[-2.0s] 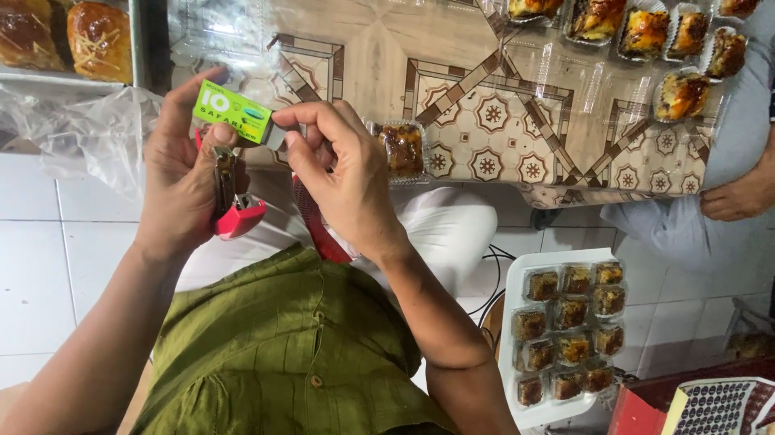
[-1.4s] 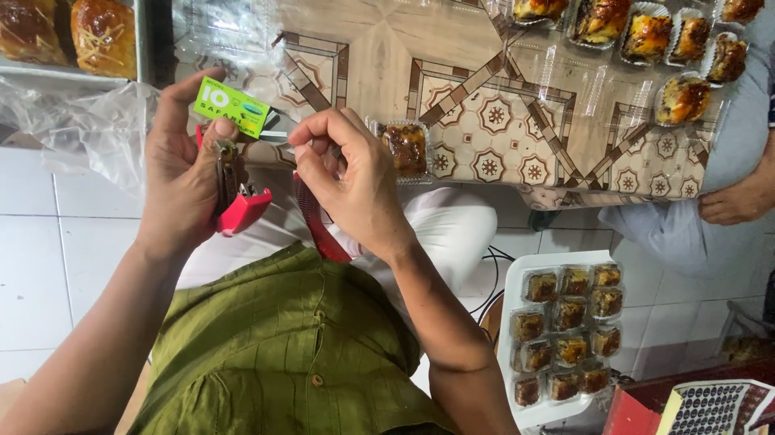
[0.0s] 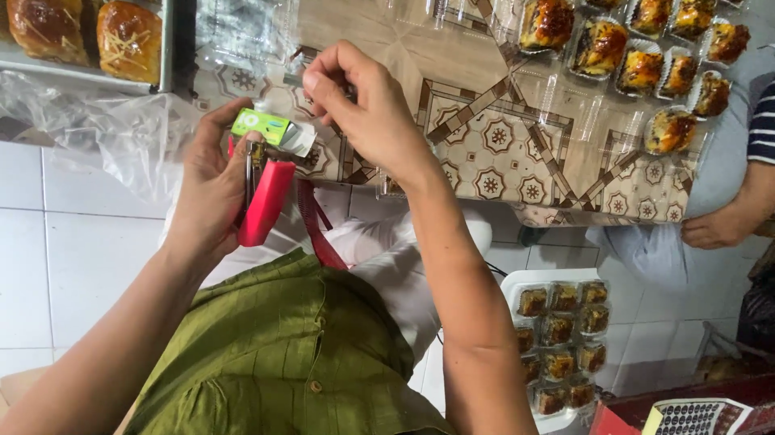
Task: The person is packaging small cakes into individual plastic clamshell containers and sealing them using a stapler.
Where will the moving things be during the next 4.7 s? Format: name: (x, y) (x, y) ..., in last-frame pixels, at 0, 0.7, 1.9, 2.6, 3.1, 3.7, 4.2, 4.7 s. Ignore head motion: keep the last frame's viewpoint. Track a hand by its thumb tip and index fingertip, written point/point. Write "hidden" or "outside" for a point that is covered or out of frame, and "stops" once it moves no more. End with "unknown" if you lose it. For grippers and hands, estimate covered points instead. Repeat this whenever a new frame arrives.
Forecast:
red stapler: (262, 193) (269, 205) (261, 272) (310, 284) (378, 278) (365, 257) (367, 267) (381, 276)
green staple box: (269, 129) (286, 129) (293, 137) stops
strip of metal staples: (294, 80) (379, 121) hidden hidden (420, 295) (387, 377) (404, 309) (419, 248)
left hand: (254, 132)/(251, 102) (260, 141)/(262, 123) (259, 218)/(270, 230) (317, 261)/(313, 274) (379, 230)/(379, 242) (392, 174)/(402, 183) (387, 175)/(400, 193) (407, 194)/(405, 217)
right hand: (307, 85)/(312, 91) (393, 136)/(387, 135) (342, 142)/(338, 129) (381, 236)/(379, 236) (432, 301)/(424, 299) (401, 382)/(391, 366) (459, 307)/(447, 298) (432, 241)/(440, 253)

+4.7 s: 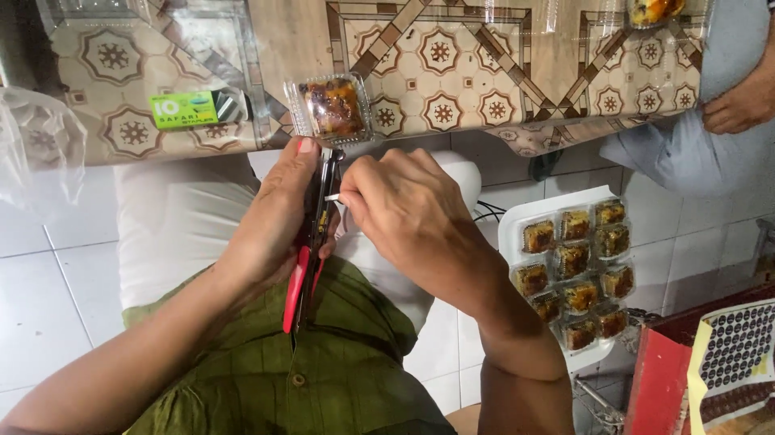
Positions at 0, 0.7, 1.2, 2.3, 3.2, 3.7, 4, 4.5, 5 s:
red stapler: (312, 239) (316, 253) (305, 258) (306, 254) (353, 198) (349, 207) (346, 206) (391, 197) (439, 179)
strip of metal staples: (333, 197) (316, 172) (306, 157) (301, 156) hidden hidden hidden hidden hidden
left hand: (317, 139)/(327, 167) (319, 153)/(327, 177) (309, 150)/(334, 168) (309, 141)/(332, 157) (347, 185)/(345, 174) (345, 191)/(339, 179) (328, 151)/(329, 156) (398, 180)/(389, 179) (391, 233)/(397, 206)
right hand: (351, 186)/(356, 197) (315, 193)/(341, 200) (303, 324)/(291, 324) (307, 324)/(297, 315) (377, 204)/(354, 200) (363, 217)/(352, 198) (330, 245)/(355, 200) (409, 206)/(395, 225) (452, 170)/(429, 193)

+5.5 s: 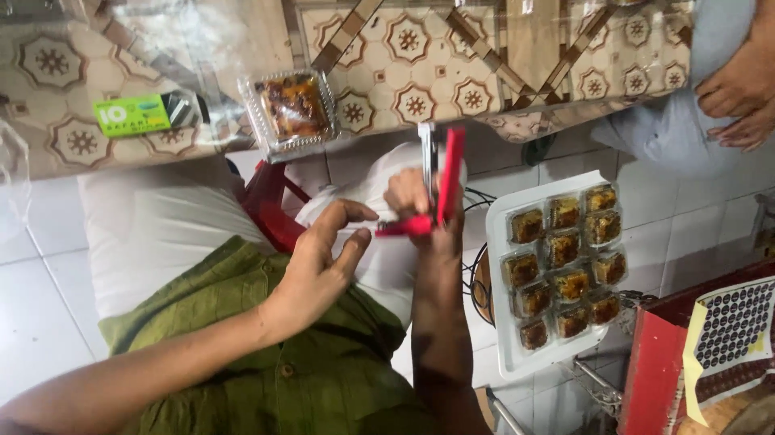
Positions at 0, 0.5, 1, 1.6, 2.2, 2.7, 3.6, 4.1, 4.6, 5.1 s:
red stapler: (438, 187) (424, 169) (364, 183) (316, 231) (318, 252) (326, 232) (312, 244) (326, 246) (328, 242) (323, 248)
strip of metal staples: hidden hidden hidden hidden hidden hidden (409, 217) (354, 199) (336, 198) (332, 192)
left hand: (363, 232)/(374, 217) (366, 222)/(375, 206) (367, 176)/(351, 168) (314, 151)/(332, 211) (334, 167)/(345, 221) (326, 181)/(346, 201) (318, 160)/(337, 221) (323, 175)/(347, 226) (317, 176)/(343, 209) (323, 176)/(350, 219)
right hand: (451, 198)/(431, 208) (434, 158)/(424, 184) (364, 197)/(369, 213) (390, 241)/(382, 231) (391, 226)/(375, 207) (359, 260)/(362, 176) (403, 224)/(422, 202) (356, 222)/(404, 205) (332, 214)/(363, 210) (332, 210)/(335, 215)

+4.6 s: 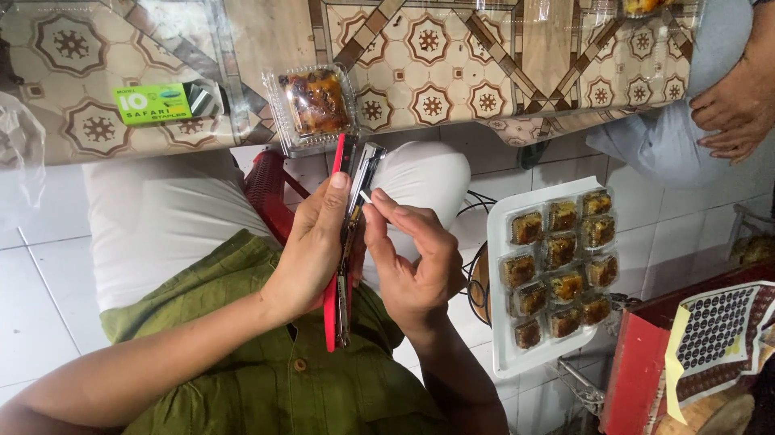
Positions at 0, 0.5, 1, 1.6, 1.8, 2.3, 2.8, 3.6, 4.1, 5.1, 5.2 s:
red stapler: (346, 239) (344, 246) (339, 258) (343, 262) (345, 262) (347, 256) (345, 255) (350, 254) (346, 253) (383, 233) (386, 223)
strip of metal staples: (366, 197) (363, 191) (362, 182) (375, 177) (380, 179) (382, 175) (381, 174) (385, 171) (377, 174) hidden hidden
left hand: (339, 174)/(361, 208) (347, 175)/(371, 217) (354, 185)/(371, 230) (360, 180)/(373, 239) (368, 176)/(376, 244) (364, 176)/(360, 254) (361, 174)/(361, 256) (363, 175)/(362, 264) (361, 174)/(358, 260) (364, 184)/(371, 242) (369, 192)/(376, 246)
right hand: (359, 213)/(393, 210) (361, 209)/(367, 214) (404, 204)/(380, 196) (417, 196)/(366, 185) (420, 197)/(373, 188) (431, 194)/(389, 177) (434, 206)/(376, 193) (432, 209)/(390, 181) (435, 195)/(396, 159) (421, 251)/(417, 208) (398, 225)/(414, 179)

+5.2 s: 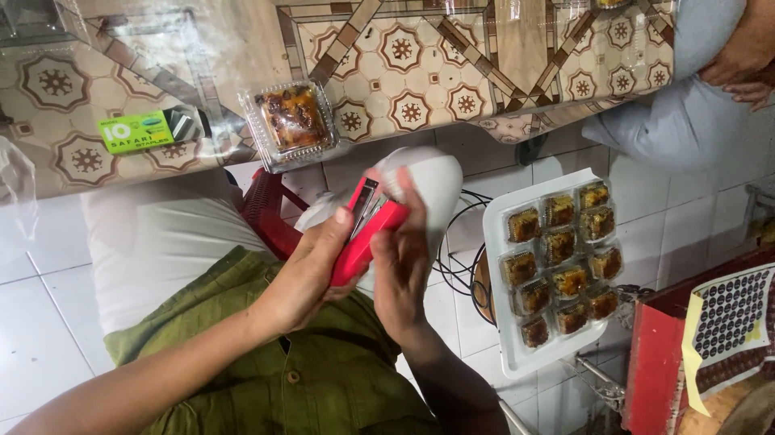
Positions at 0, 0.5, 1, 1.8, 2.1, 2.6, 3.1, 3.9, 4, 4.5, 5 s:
red stapler: (367, 232) (394, 225) (364, 229) (322, 204) (322, 202) (316, 192) (312, 189) (350, 162) (355, 165) (397, 204) (506, 278)
small cake in clear clamshell: (292, 122) (292, 122) (292, 122) (288, 123) (286, 122) (282, 119) (282, 119) (277, 124) (274, 130) (336, 192) (525, 270)
left hand: (349, 202)/(361, 255) (304, 177)/(314, 191) (291, 158)/(293, 174) (290, 163)/(286, 180) (294, 164)/(294, 181) (321, 169)/(332, 167) (309, 164)/(327, 180) (270, 152)/(275, 172) (260, 159)/(265, 178) (312, 214)/(316, 213) (353, 238)/(348, 246)
right hand: (375, 234)/(393, 186) (423, 215)/(373, 197) (391, 210)/(323, 206) (327, 191)/(306, 190) (324, 187)/(307, 190) (316, 185)/(305, 192) (315, 182)/(304, 194) (321, 170)/(330, 172) (324, 178)/(334, 176) (369, 198)/(377, 191) (497, 267)/(498, 246)

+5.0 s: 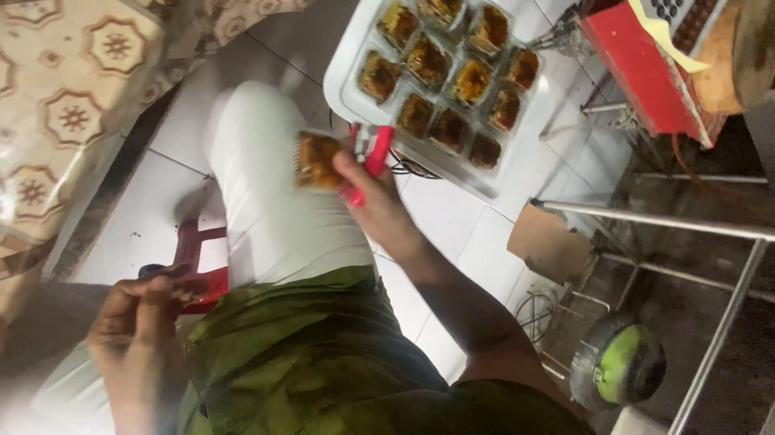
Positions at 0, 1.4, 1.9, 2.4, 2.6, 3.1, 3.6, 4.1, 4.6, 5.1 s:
red stapler: (369, 157) (576, 116) (598, 130) (399, 195) (179, 223) outside outside outside outside outside
small cake in clear clamshell: (320, 161) (566, 103) (510, 112) stops
left hand: (162, 282)/(163, 294) (194, 267)/(212, 273) (181, 287)/(196, 285) (128, 317)/(117, 311) outside outside outside outside outside outside
right hand: (342, 160)/(341, 133) (557, 102)/(564, 108) (605, 134)/(604, 114) (376, 189)/(399, 171) (156, 235)/(149, 198) outside outside outside outside outside

